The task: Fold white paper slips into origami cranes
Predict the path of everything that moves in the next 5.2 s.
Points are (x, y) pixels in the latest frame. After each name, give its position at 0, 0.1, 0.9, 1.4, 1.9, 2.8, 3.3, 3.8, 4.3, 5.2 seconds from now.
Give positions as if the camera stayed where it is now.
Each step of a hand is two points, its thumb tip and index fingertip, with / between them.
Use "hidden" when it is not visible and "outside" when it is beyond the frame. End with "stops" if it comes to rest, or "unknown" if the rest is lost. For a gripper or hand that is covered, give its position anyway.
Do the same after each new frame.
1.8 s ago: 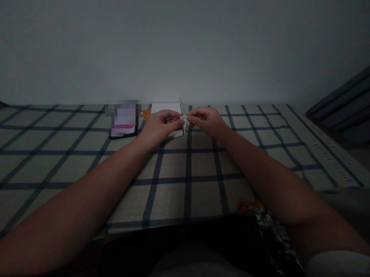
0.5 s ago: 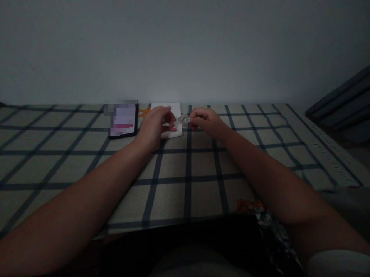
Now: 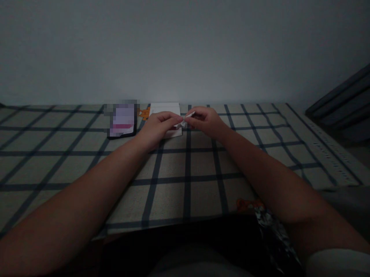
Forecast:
left hand: (184, 119)/(181, 121) (184, 119)/(182, 122) (185, 120)/(182, 123) (184, 118)/(180, 122) (183, 117)/(180, 122) (184, 119)/(181, 124) (185, 122)/(182, 125) (185, 121)/(181, 126) (186, 126)/(183, 129) (182, 117)/(181, 119)

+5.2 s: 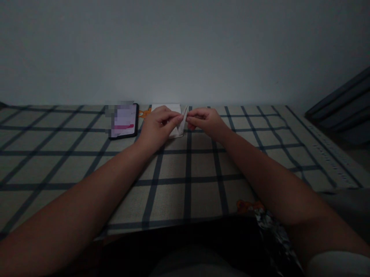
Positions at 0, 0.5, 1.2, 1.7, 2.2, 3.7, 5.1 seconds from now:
white origami paper crane: (183, 122) (183, 119) (183, 116) (183, 117) (182, 118) (182, 119) (184, 114)
left hand: (183, 118)/(182, 121) (182, 117)/(182, 118) (182, 117)/(181, 118) (183, 120)/(179, 113) (182, 123)/(173, 114) (186, 121)/(182, 120) (185, 119)/(183, 119)
right hand: (184, 120)/(184, 120) (184, 119)/(183, 117) (185, 119)/(184, 119) (185, 119)/(185, 115) (182, 120)/(185, 122) (186, 115)/(189, 113) (183, 120)/(186, 115)

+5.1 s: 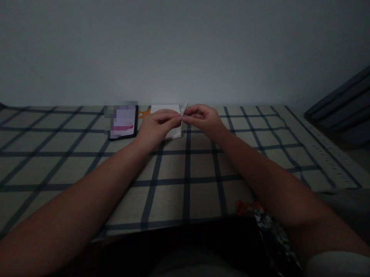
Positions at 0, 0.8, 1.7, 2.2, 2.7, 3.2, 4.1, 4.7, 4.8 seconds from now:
left hand: (184, 119)/(182, 120) (178, 114)/(177, 118) (183, 121)/(181, 117) (184, 119)/(180, 120) (183, 118)/(178, 110) (184, 119)/(182, 110) (186, 127)/(178, 123) (186, 124)/(184, 126) (186, 124)/(184, 126)

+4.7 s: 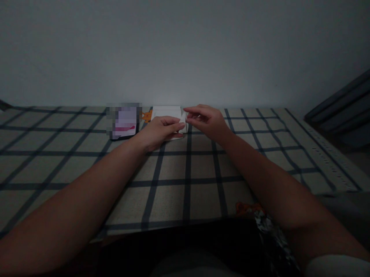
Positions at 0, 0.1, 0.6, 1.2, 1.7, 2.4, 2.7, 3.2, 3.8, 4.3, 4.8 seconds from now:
left hand: (187, 126)/(185, 127) (187, 125)/(185, 127) (187, 123)/(186, 126) (186, 121)/(185, 124) (184, 123)/(183, 125) (184, 120)/(183, 124) (185, 120)/(184, 121) (186, 123)/(185, 116) (187, 125)/(181, 124) (178, 111)/(175, 115) (177, 112)/(175, 116)
right hand: (187, 121)/(183, 112) (188, 120)/(184, 114) (188, 120)/(190, 121) (189, 123)/(186, 124) (186, 121)/(185, 121) (185, 122)/(181, 122) (183, 120)/(185, 118) (186, 120)/(189, 122) (188, 125)/(189, 127) (192, 110)/(193, 114) (191, 112)/(193, 116)

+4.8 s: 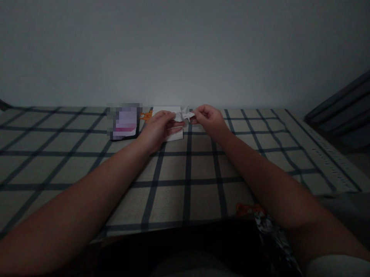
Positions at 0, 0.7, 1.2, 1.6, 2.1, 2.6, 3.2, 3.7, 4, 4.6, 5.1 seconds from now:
white origami paper crane: (185, 115) (182, 119) (182, 121) (183, 122) (181, 122) (181, 121) (184, 120) (183, 116) (185, 116) (185, 117) (185, 119)
left hand: (177, 113)/(175, 117) (184, 122)/(176, 122) (184, 121)/(176, 119) (184, 122)/(181, 116) (180, 117)/(179, 120) (182, 119)/(179, 112) (182, 121)/(180, 122) (178, 117)/(176, 119) (178, 118)/(178, 119) (181, 120)/(180, 121) (178, 123)/(179, 120)
right hand: (192, 112)/(194, 116) (184, 124)/(186, 124) (187, 122)/(186, 125) (188, 120)/(188, 124) (185, 124)/(186, 127) (185, 121)/(186, 122) (188, 118)/(190, 121) (189, 110)/(191, 114) (191, 109)/(192, 114) (189, 112)/(189, 117) (189, 116)/(188, 117)

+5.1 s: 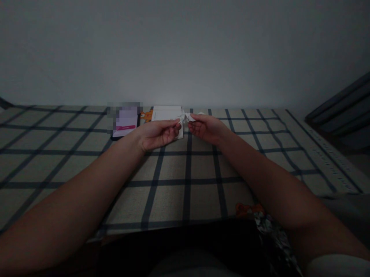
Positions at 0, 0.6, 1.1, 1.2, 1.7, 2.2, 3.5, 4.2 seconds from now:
white origami paper crane: (185, 119) (187, 120) (186, 122) (186, 122) (185, 121) (183, 127) (183, 131) (182, 130)
left hand: (178, 123)/(179, 120) (183, 124)/(184, 122) (183, 125)/(183, 125) (183, 124)/(183, 124) (181, 118)/(183, 121) (179, 117)/(174, 122) (186, 123)/(181, 129) (185, 121)/(180, 126)
right hand: (190, 115)/(188, 117) (188, 115)/(188, 119) (188, 118)/(194, 126) (187, 119)/(194, 126) (189, 116)/(190, 119) (187, 120)/(192, 127) (187, 124)/(195, 128) (188, 122)/(197, 128)

